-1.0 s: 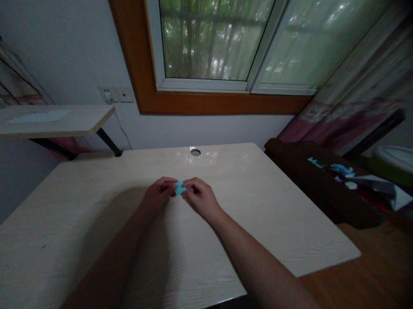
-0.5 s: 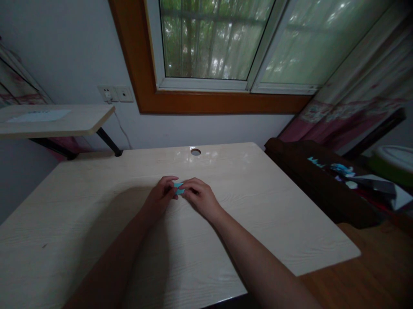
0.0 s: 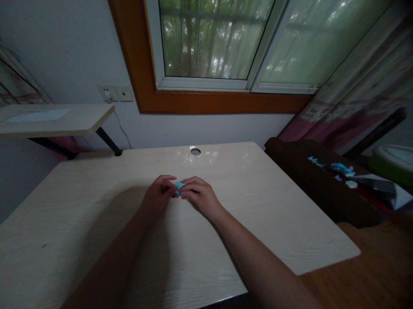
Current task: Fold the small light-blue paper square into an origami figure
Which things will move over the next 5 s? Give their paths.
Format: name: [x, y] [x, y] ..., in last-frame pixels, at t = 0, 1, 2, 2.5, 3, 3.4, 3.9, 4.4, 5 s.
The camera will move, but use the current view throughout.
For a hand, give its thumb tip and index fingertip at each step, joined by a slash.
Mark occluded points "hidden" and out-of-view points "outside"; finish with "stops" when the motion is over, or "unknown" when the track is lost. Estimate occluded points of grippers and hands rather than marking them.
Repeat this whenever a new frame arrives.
left hand: [178, 188]/[175, 180] [178, 190]/[176, 182] [179, 193]/[179, 192] [179, 191]/[172, 187] [181, 194]/[178, 192] [182, 194]/[177, 188] [179, 192]/[176, 189] stops
right hand: [183, 193]/[179, 191] [186, 188]/[184, 188] [187, 186]/[187, 187] [186, 187]/[186, 187] stops

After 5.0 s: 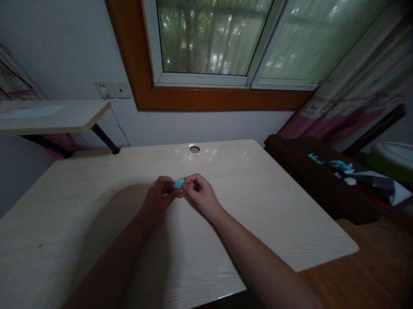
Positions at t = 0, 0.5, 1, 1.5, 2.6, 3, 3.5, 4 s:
left hand: [180, 191]/[172, 185] [180, 191]/[173, 181] [180, 191]/[173, 182] [181, 191]/[173, 181] [180, 189]/[172, 180] stops

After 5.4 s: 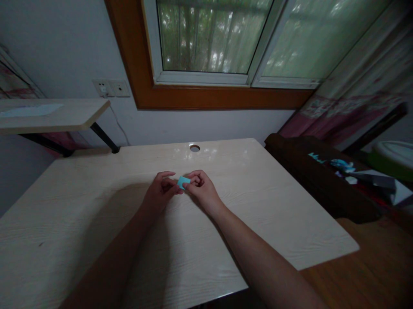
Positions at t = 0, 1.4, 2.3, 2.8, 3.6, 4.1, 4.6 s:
small light-blue folded paper: [183, 182] [182, 183] [179, 181] [180, 187] [185, 184] [181, 187] [180, 191]
left hand: [179, 187]/[173, 175] [179, 188]/[180, 185] [176, 186]/[177, 185] [177, 186]/[178, 186] [172, 185]/[174, 185] [177, 188]/[179, 186] [177, 188]/[177, 190]
right hand: [184, 185]/[190, 178] [187, 183]/[190, 180] [182, 187]/[180, 184] [183, 187]/[180, 187] [191, 182]/[186, 182] [186, 185]/[182, 186] [182, 191]/[181, 189]

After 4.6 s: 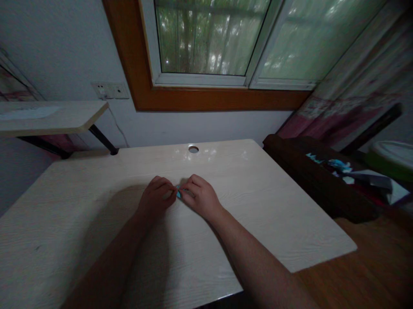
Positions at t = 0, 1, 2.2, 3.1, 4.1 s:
right hand: [181, 193]/[180, 191] [182, 193]/[182, 191] [184, 188]/[182, 188] [188, 185]/[183, 185] [191, 180]/[184, 176]

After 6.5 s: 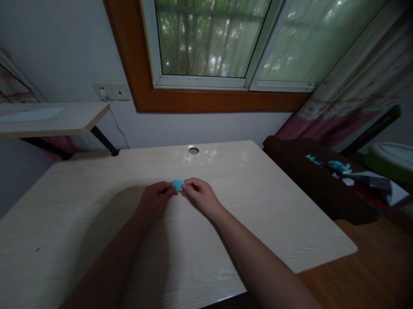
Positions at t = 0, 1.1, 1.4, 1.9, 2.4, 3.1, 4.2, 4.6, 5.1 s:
right hand: [183, 187]/[181, 188] [185, 189]/[183, 191] [184, 187]/[182, 189] [186, 186]/[186, 179] [182, 189]/[180, 187] [181, 191]/[179, 189] [180, 190]/[185, 185] stops

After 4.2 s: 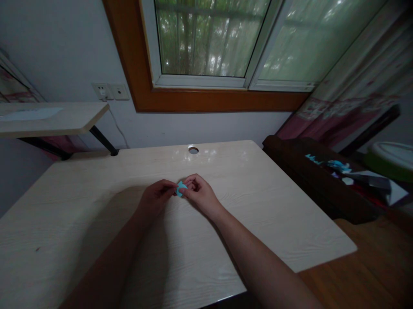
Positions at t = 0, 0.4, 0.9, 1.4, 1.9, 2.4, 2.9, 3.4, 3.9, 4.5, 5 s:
left hand: [176, 190]/[177, 189] [178, 192]/[177, 189] [177, 191]/[177, 189] [177, 190]/[178, 187] [177, 190]/[177, 187] [177, 190]/[176, 188] [177, 190]/[177, 187] [176, 188]/[174, 184] [175, 187]/[172, 176] [177, 189]/[175, 178] [177, 189]/[175, 177]

